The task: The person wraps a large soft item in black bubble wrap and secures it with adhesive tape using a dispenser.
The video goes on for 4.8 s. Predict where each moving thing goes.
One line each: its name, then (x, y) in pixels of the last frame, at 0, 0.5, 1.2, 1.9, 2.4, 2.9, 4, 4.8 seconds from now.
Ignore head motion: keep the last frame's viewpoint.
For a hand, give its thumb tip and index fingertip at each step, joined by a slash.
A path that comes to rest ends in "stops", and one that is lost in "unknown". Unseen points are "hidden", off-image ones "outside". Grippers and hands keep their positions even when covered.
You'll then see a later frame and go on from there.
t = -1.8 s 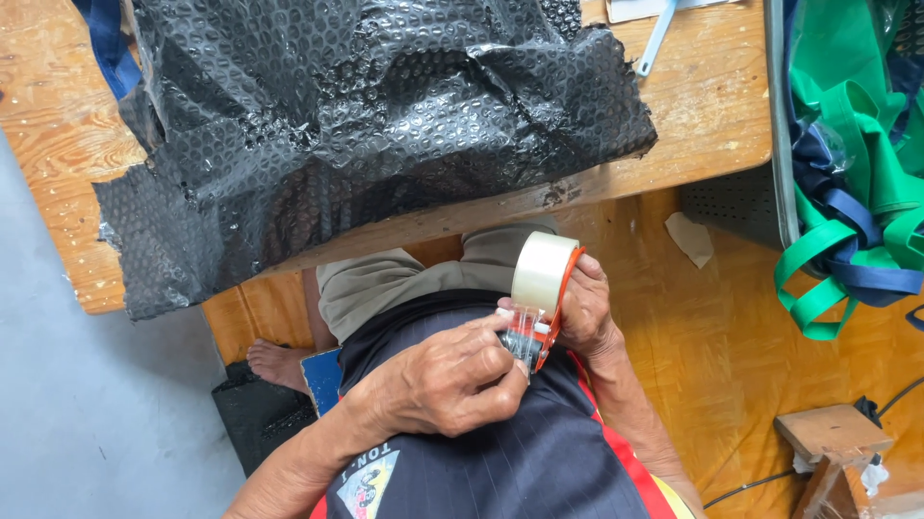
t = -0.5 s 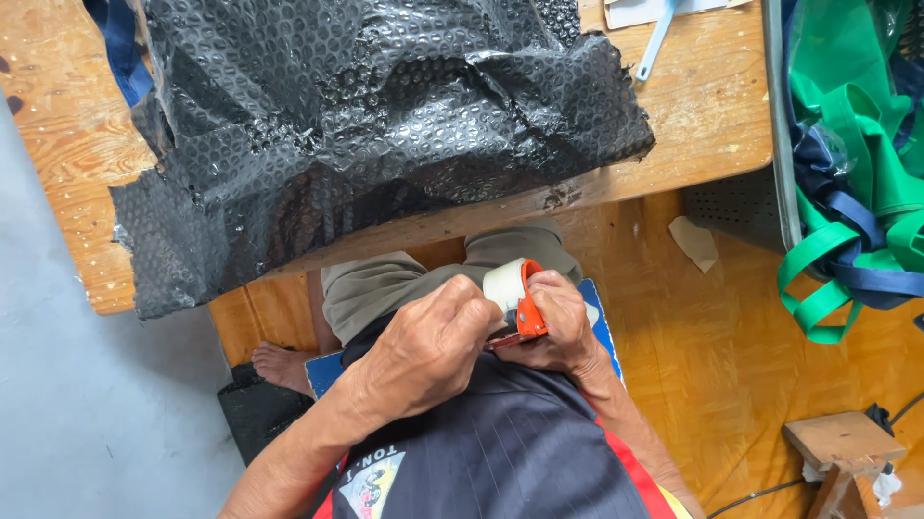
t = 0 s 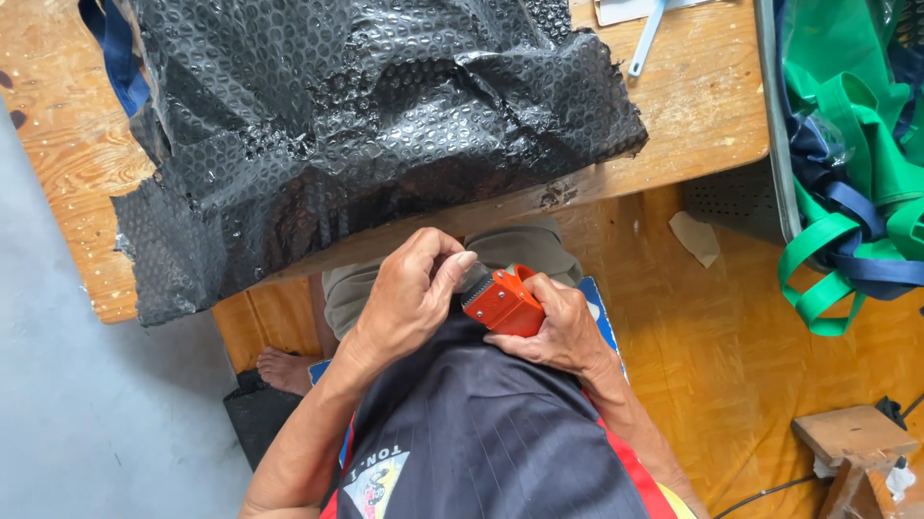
orange tape dispenser: (505, 301) (506, 303) (506, 295) (564, 267) (638, 227) (739, 101) (737, 114) (737, 114)
strip of clear tape: hidden hidden hidden hidden (678, 342) (572, 227) (542, 192) (617, 194)
left hand: (471, 259)/(461, 263) (473, 254)/(467, 259) (480, 251)/(470, 258) (553, 244)/(558, 247) (671, 342)/(653, 348) (561, 224)/(555, 207) (484, 239)/(534, 204) (352, 142)/(285, 83)
right hand: (492, 333)/(521, 300) (498, 333)/(521, 301) (505, 328)/(523, 298) (527, 284)/(572, 274) (602, 243)/(635, 260) (686, 126)/(751, 112) (552, 206)/(541, 208) (613, 239)/(687, 204)

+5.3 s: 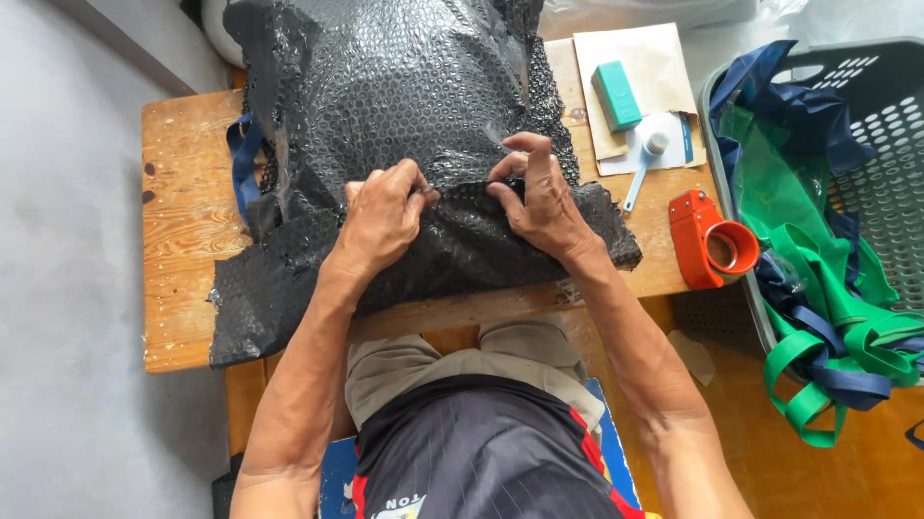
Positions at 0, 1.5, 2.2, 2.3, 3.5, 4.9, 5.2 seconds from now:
black bubble wrap package: (411, 159) (398, 147) (397, 143) (398, 145) (388, 144) (382, 143) (390, 142)
strip of clear tape: (495, 138) (507, 113) (515, 102) (517, 104) (434, 114) (438, 88) (395, 81)
left hand: (434, 193)/(424, 193) (336, 182)/(331, 178) (334, 181)/(325, 177) (334, 181)/(326, 177) (340, 163)/(333, 167) (330, 162)/(323, 167) (330, 161)/(318, 161)
right hand: (487, 187)/(504, 146) (493, 155)/(515, 125) (514, 152)/(529, 105) (514, 155)/(530, 105) (435, 160)/(440, 129) (418, 146)/(441, 108) (381, 151)/(401, 96)

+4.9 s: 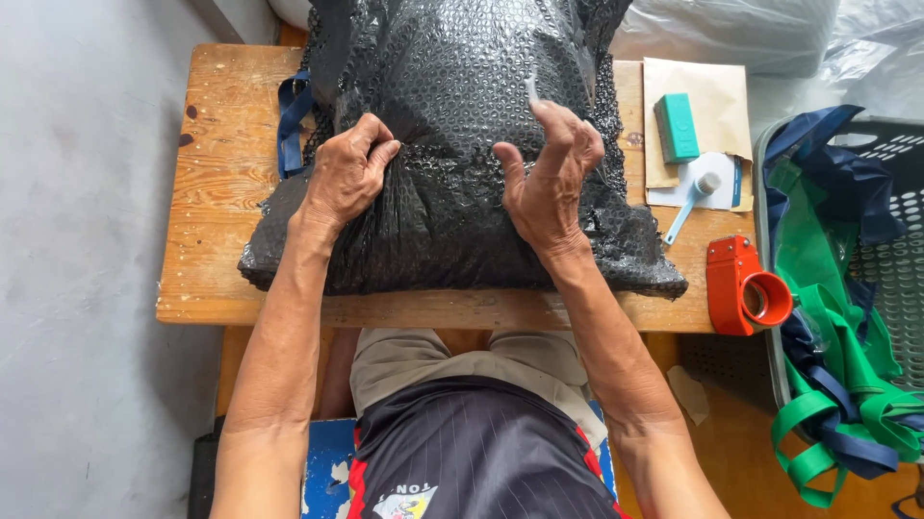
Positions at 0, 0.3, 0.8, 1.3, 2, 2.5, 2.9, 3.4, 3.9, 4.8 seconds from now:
strip of clear tape: (531, 89) (479, 73) (530, 50) (551, 155) (538, 159) (532, 157) stops
left hand: (396, 142)/(388, 145) (398, 141)/(387, 139) (511, 228)/(507, 191) (518, 219)/(526, 167) (521, 218)/(538, 171) stops
right hand: (495, 144)/(530, 110) (448, 141)/(484, 89) (499, 100)/(532, 61) (557, 154)/(565, 145) (540, 153)/(550, 151) (532, 145)/(536, 144) (525, 151)/(534, 141) (519, 151)/(547, 89) (523, 132)/(565, 93) (539, 157)/(566, 124)

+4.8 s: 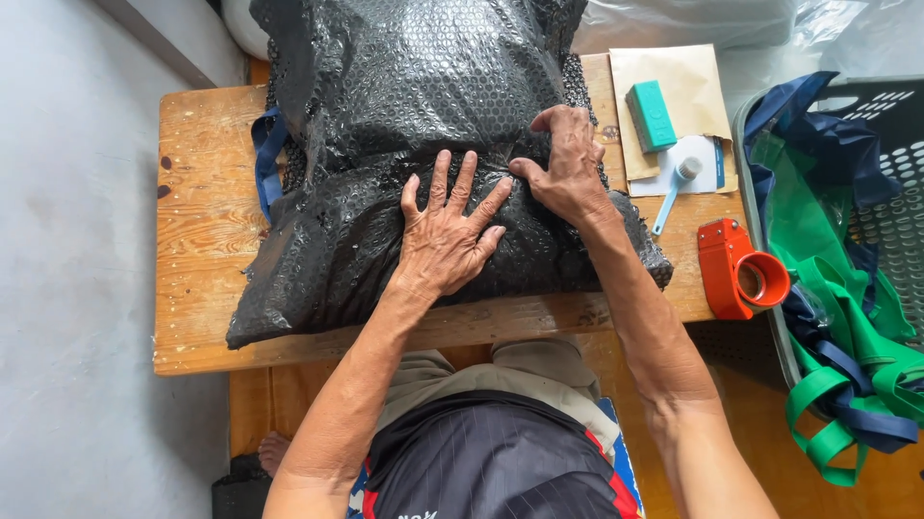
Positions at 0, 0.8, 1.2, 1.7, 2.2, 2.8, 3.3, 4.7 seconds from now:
orange tape dispenser: (739, 270) (739, 270) (739, 270) (739, 270) (739, 270) (739, 270) (739, 270) (587, 401)
black bubble wrap package: (430, 147) (431, 139) (430, 140) (432, 140) (437, 142) (437, 145) (448, 140) (477, 173)
left hand: (501, 228)/(510, 182) (499, 227)/(509, 182) (499, 229)/(508, 182) (498, 230)/(505, 182) (501, 230)/(499, 172) (501, 230)/(499, 173) (504, 231)/(505, 173) (585, 352)/(554, 300)
right hand: (512, 165)/(535, 129) (516, 175)/(482, 160) (476, 211)/(486, 143) (481, 208)/(506, 145) (508, 138)/(532, 134) (502, 170)/(530, 134) (660, 225)/(677, 212) (587, 435)/(595, 412)

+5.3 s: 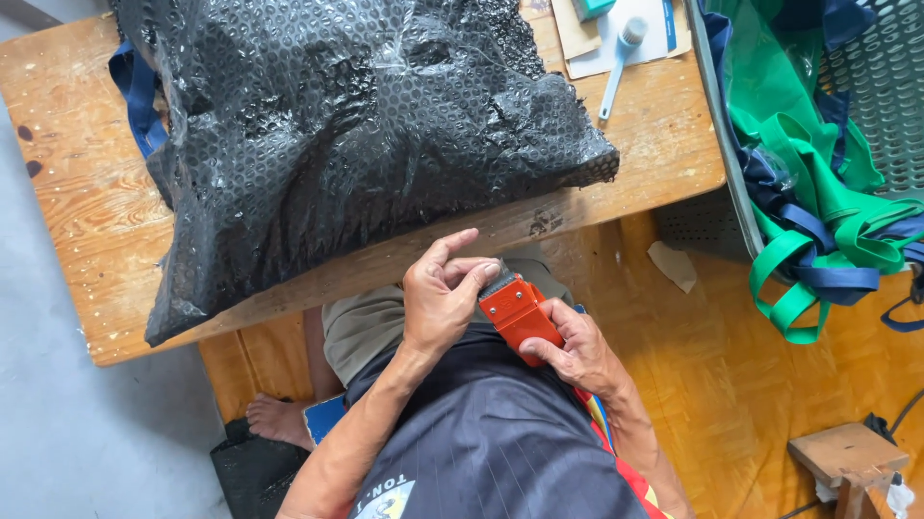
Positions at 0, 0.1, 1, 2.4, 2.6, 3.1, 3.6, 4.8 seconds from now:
orange tape dispenser: (520, 317) (515, 319) (506, 312) (560, 310) (570, 310) (620, 283) (691, 139) (684, 157)
strip of clear tape: hidden hidden (471, 261) (556, 254) (570, 256) (602, 269) (523, 219) (456, 264)
left hand: (495, 267)/(478, 230) (488, 265)/(471, 230) (465, 248)/(452, 232) (556, 284)/(567, 281) (569, 284)/(578, 282) (585, 281)/(598, 271) (464, 211)/(496, 200) (402, 283)/(392, 214)
right hand: (522, 345)/(529, 331) (518, 344)/(526, 330) (495, 350)/(515, 323) (527, 326)/(548, 323) (535, 321)/(556, 330) (601, 295)/(611, 302) (645, 163)/(693, 154) (482, 273)/(490, 273)

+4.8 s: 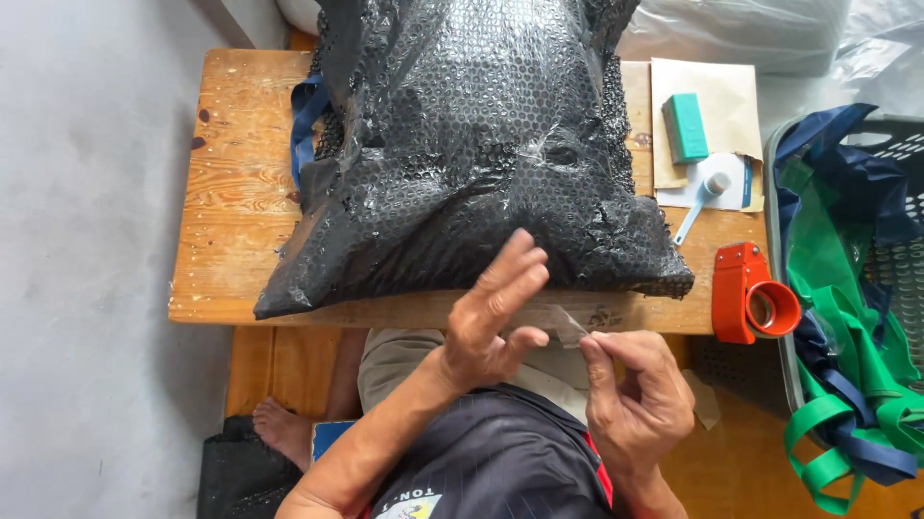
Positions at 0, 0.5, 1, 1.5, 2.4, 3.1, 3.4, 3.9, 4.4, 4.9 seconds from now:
strip of clear tape: (569, 324) (590, 239) (521, 209) (507, 187) (422, 147) (421, 146) (427, 142) (426, 150) (415, 148) (409, 169)
left hand: (530, 326)/(536, 268) (401, 161)/(400, 137) (413, 165)/(409, 159) (414, 151)/(412, 128) (416, 141)/(413, 120) (406, 141)/(403, 120) (418, 158)/(405, 119) (416, 146)/(396, 116) (406, 139)/(386, 122) (395, 164)/(376, 139)
right hand: (590, 339)/(598, 340) (601, 254)/(615, 243) (528, 226)/(546, 210) (510, 196)/(518, 186) (425, 150)/(440, 103) (423, 152)/(444, 116) (427, 151)/(451, 115) (430, 137)/(467, 94) (409, 139)/(467, 91) (413, 175)/(459, 94)

